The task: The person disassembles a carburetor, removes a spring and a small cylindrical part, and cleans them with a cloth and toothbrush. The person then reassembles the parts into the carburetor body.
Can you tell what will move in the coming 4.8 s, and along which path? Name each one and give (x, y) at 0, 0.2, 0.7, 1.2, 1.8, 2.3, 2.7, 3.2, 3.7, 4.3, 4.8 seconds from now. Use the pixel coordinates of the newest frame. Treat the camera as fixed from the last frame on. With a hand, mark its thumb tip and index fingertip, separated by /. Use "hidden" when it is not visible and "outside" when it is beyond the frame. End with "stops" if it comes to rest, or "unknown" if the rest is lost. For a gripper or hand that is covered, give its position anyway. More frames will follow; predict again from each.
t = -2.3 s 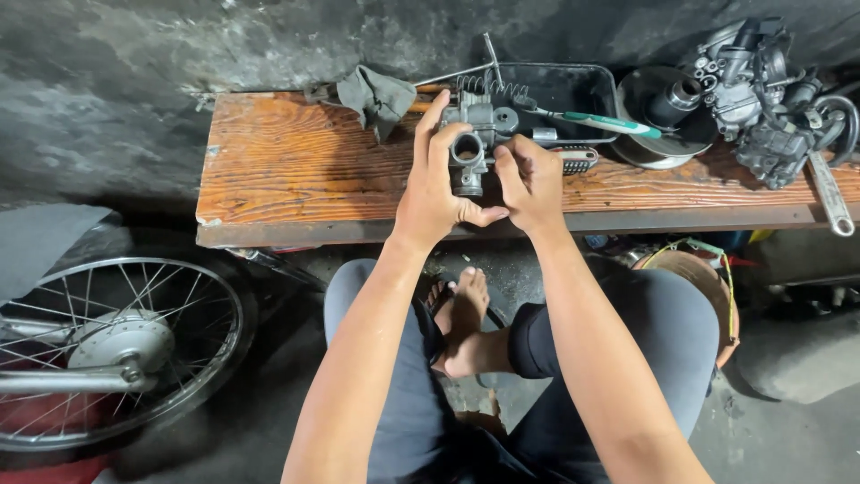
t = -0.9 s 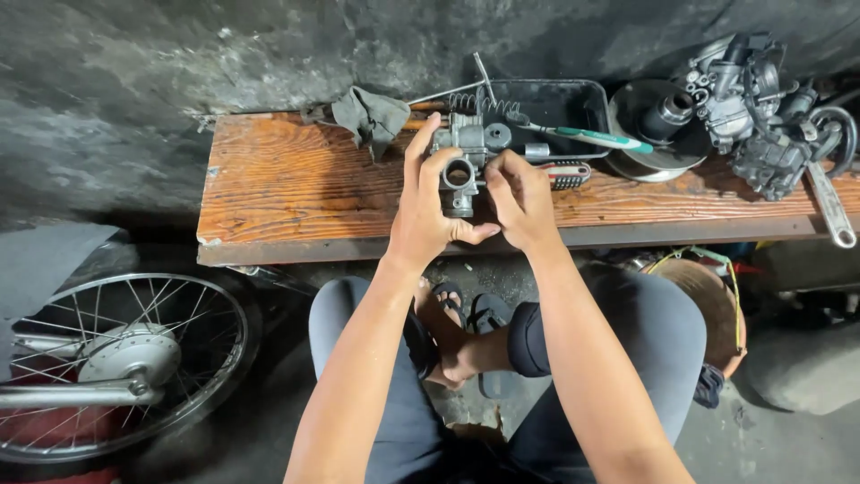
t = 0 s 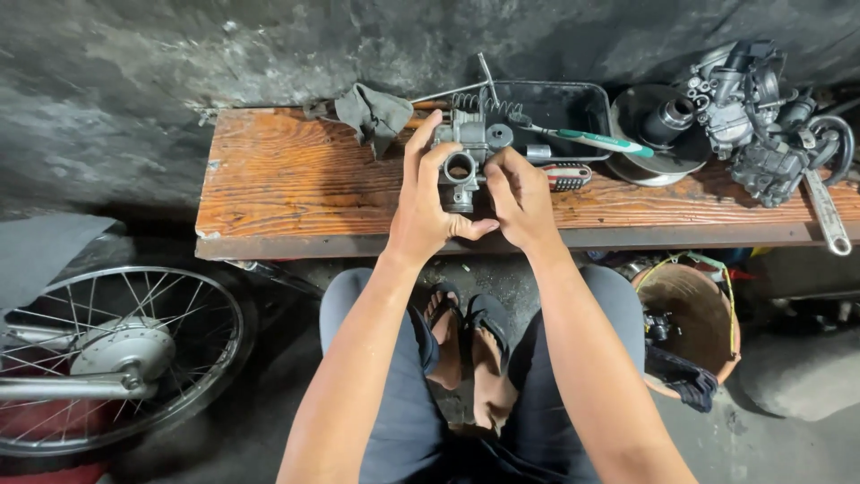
left hand: (505, 224)/(460, 148) (503, 223)/(458, 148) (504, 222)/(456, 145) (502, 221)/(455, 147) (494, 223)/(452, 145) (495, 225)/(448, 147) (494, 223)/(446, 154) (490, 208)/(446, 145) (496, 219)/(451, 152) (494, 211)/(447, 154) (493, 210)/(444, 150)
right hand: (493, 163)/(489, 185) (495, 160)/(489, 192) (490, 165)/(488, 198) (489, 169)/(483, 185) (487, 170)/(489, 185) (488, 173)/(480, 175) (481, 178)/(475, 180) (483, 175)/(478, 177) (488, 174)/(478, 182) (508, 163)/(486, 176) (480, 173)/(481, 167)

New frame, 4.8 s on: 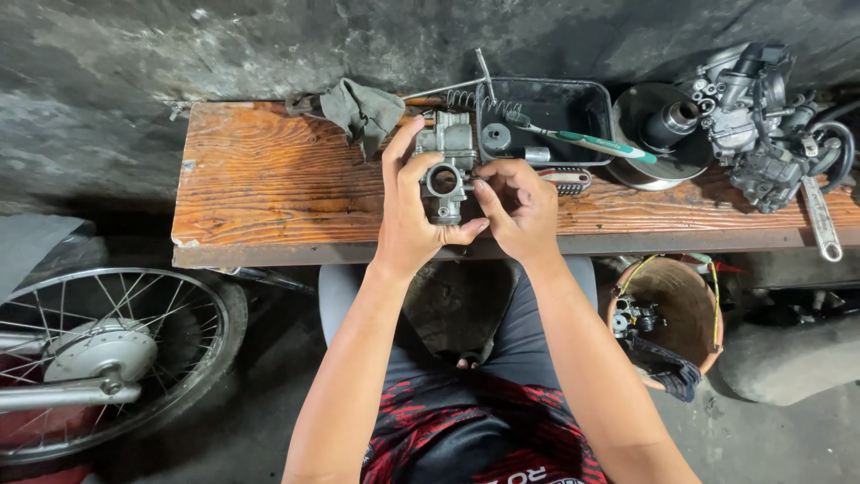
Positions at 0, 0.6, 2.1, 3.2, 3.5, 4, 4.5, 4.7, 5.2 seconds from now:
small grey metal carburetor body: (446, 167) (453, 174) (430, 161) stops
green and white toothbrush: (585, 140) (585, 140) (585, 140) (592, 140) (611, 143) (616, 145) (618, 144) (621, 143) (611, 149)
small metal slide cylinder with needle: (536, 155) (536, 155) (536, 155) (536, 155) (536, 155) (541, 154) (540, 136) (542, 140) (572, 111)
left hand: (493, 222)/(441, 158) (493, 215)/(451, 169) (467, 182)/(424, 144) (467, 180)/(449, 155) (558, 177)/(557, 156) (532, 157)/(539, 147) (535, 148)/(525, 140) (533, 142)/(524, 134) (572, 128)/(570, 82)
right hand: (479, 180)/(479, 173) (483, 176)/(477, 181) (490, 175)/(476, 175) (629, 158)/(648, 139) (665, 159)/(649, 152) (643, 156)/(652, 164) (643, 156)/(642, 152) (646, 156)/(644, 151) (641, 154)/(636, 156)

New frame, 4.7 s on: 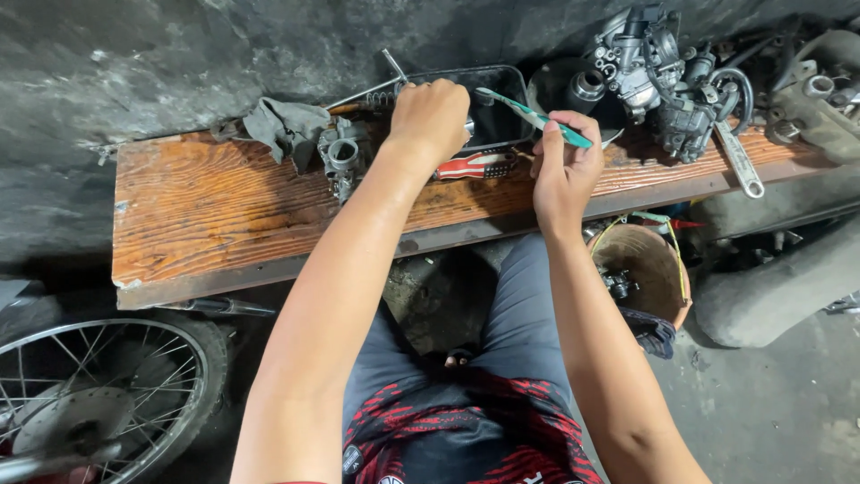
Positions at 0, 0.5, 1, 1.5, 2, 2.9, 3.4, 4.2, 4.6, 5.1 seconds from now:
green and white toothbrush: (535, 116) (528, 123) (528, 123) (540, 130) (532, 135) (515, 131) (546, 111) (522, 123) (530, 113) (522, 115)
small metal slide cylinder with needle: (468, 126) (473, 92) (462, 109) (456, 114) (458, 113) (446, 107) stops
left hand: (460, 130)/(450, 123) (477, 108)/(466, 64) (468, 119)/(463, 84) (463, 121)/(458, 93) (468, 123)/(460, 93) (448, 115)/(447, 98) (457, 114)/(441, 103) (453, 112)/(431, 92) (448, 109)/(436, 98) (445, 113)/(447, 119)
right hand: (554, 123)/(553, 120) (550, 123)/(548, 125) (550, 125)/(547, 122) (586, 142)/(580, 138) (567, 147)/(569, 142) (540, 136)/(538, 137) (589, 137)/(585, 128) (564, 138)/(561, 134) (566, 137)/(565, 129) (562, 139)/(558, 131)

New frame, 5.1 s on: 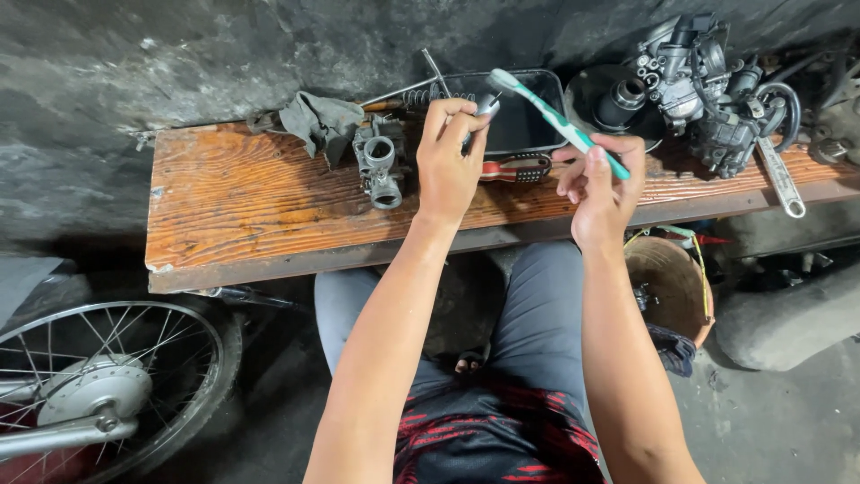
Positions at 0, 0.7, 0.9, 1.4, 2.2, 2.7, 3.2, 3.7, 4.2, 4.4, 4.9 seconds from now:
green and white toothbrush: (562, 122) (565, 134) (556, 141) (573, 127) (569, 123) (563, 127) (560, 133) (581, 123) (562, 135) stops
left hand: (483, 116)/(485, 123) (479, 119)/(469, 130) (476, 123)/(468, 130) (485, 115)/(478, 88) (488, 118)/(476, 86) (496, 122)/(478, 97) (500, 126)/(475, 104) (495, 119)/(475, 100) (486, 116)/(475, 113) (489, 117)/(470, 83) (492, 117)/(479, 97)
right hand: (601, 148)/(597, 140) (609, 152)/(605, 147) (601, 154)/(597, 150) (613, 149)/(609, 149) (608, 146)/(602, 147) (606, 149)/(601, 149) (598, 152)/(599, 154) (621, 151)/(617, 148) (592, 146)/(592, 149) (582, 146)/(582, 148) (586, 147)/(584, 150)

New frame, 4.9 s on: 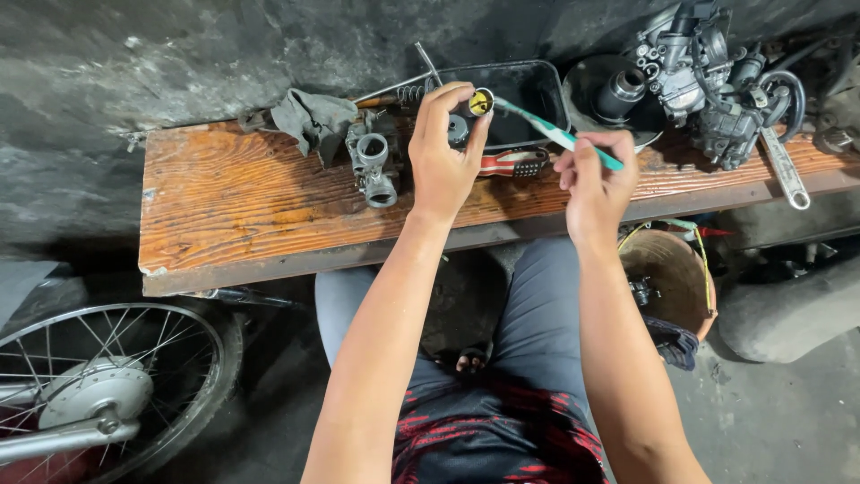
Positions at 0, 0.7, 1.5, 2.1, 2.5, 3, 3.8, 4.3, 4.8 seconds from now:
green and white toothbrush: (555, 132) (563, 126) (558, 126) (557, 130) (567, 132) (573, 114) (563, 118) (567, 121) (551, 146)
right hand: (584, 141)/(581, 144) (596, 138)/(595, 137) (602, 141)/(595, 144) (599, 141)/(592, 147) (610, 144)/(606, 147) (610, 142)/(608, 142) (602, 140)/(598, 142) (606, 138)/(600, 140) (591, 139)/(645, 94)

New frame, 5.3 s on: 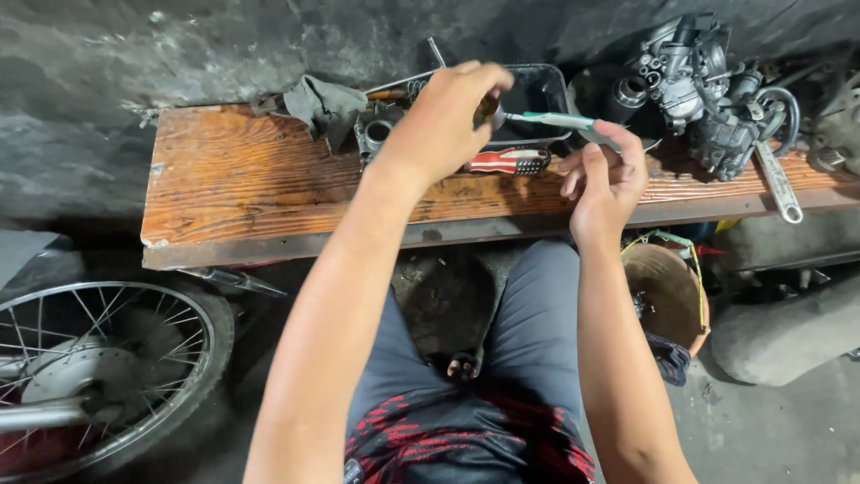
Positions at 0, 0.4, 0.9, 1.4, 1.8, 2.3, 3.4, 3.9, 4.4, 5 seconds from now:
small metal slide cylinder with needle: (492, 116) (470, 121) (462, 115) (453, 109) (457, 109) (458, 95) (498, 155) (504, 165) (484, 163) (477, 172)
grey cloth rag: (324, 106) (324, 106) (324, 106) (324, 106) (332, 106) (257, 37) (474, 122) (480, 192) (532, 168) (519, 167)
left hand: (496, 118)/(510, 91) (460, 134)/(489, 99) (461, 123)/(512, 49) (454, 118)/(475, 36) (339, 131)/(330, 79) (228, 46)/(227, 45) (454, 125)/(453, 96) (504, 169)/(514, 140) (491, 170)/(491, 134) (496, 185)/(463, 150)
right hand: (595, 144)/(595, 130) (592, 145)/(590, 131) (480, 122)/(489, 107) (447, 106)/(459, 95) (460, 100)/(464, 89) (467, 96)/(473, 82) (494, 169)/(513, 141) (511, 179)/(549, 132) (534, 167)/(548, 154) (536, 186)/(533, 184)

